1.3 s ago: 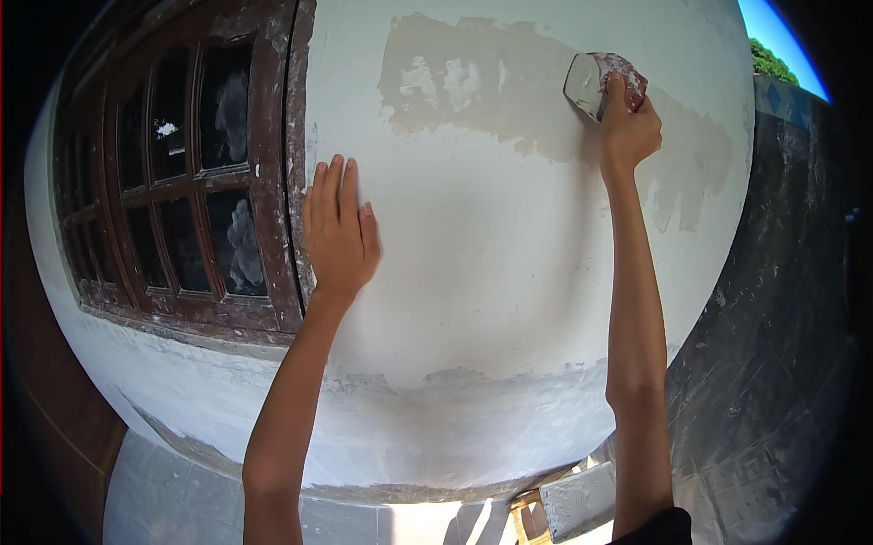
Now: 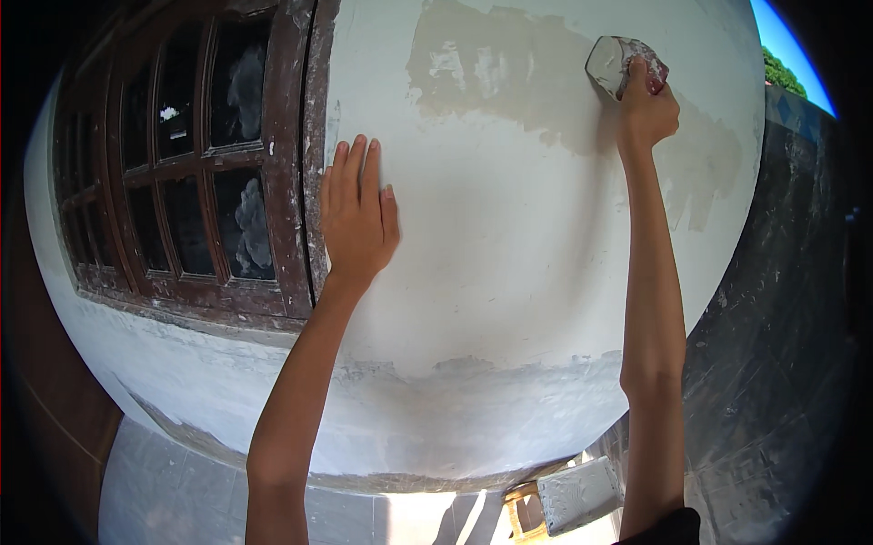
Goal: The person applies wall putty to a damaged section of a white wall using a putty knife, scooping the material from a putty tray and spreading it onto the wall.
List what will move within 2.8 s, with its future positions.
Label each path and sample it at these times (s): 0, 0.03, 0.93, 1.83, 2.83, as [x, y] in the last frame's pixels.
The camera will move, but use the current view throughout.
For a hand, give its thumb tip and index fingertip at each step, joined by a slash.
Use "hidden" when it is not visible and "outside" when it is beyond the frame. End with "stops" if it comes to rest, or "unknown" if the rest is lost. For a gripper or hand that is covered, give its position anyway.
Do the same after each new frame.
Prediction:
red putty knife: [625, 68] [626, 69] [475, 68] [548, 43] [564, 62]
right hand: [616, 49]/[619, 69] [625, 51]/[624, 70] [494, 51]/[509, 74] [555, 32]/[567, 60] [571, 47]/[571, 66]

